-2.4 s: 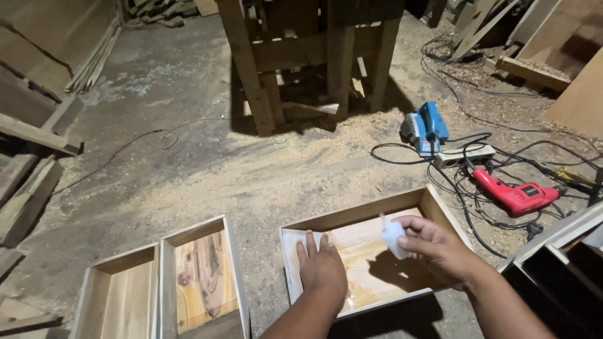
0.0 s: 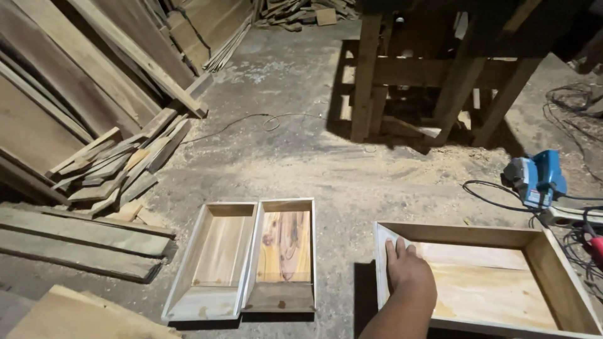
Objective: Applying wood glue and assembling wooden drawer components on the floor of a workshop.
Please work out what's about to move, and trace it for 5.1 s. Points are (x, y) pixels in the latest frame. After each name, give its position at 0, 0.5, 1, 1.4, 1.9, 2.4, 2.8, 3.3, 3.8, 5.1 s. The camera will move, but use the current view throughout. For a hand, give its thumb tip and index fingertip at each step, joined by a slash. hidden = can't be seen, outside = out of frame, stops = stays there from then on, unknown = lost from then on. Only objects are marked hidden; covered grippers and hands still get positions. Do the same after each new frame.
left hand: (422, 279)/(412, 261) (427, 299)/(423, 263) (423, 306)/(425, 267) (419, 312)/(416, 260) (440, 290)/(415, 264) (430, 277)/(422, 259) (437, 296)/(434, 275) (456, 307)/(432, 285) (416, 301)/(413, 269) (396, 273)/(380, 283)

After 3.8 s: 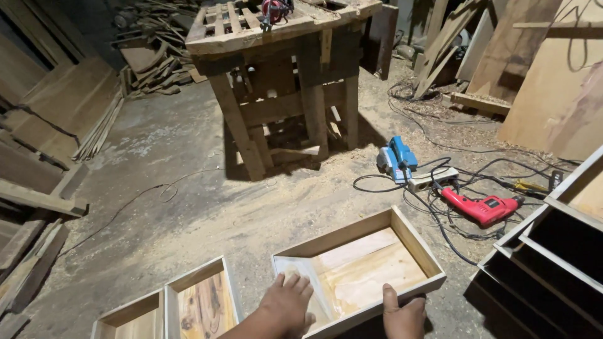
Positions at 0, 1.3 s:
left hand: (315, 317)/(310, 287) (292, 299)/(286, 315)

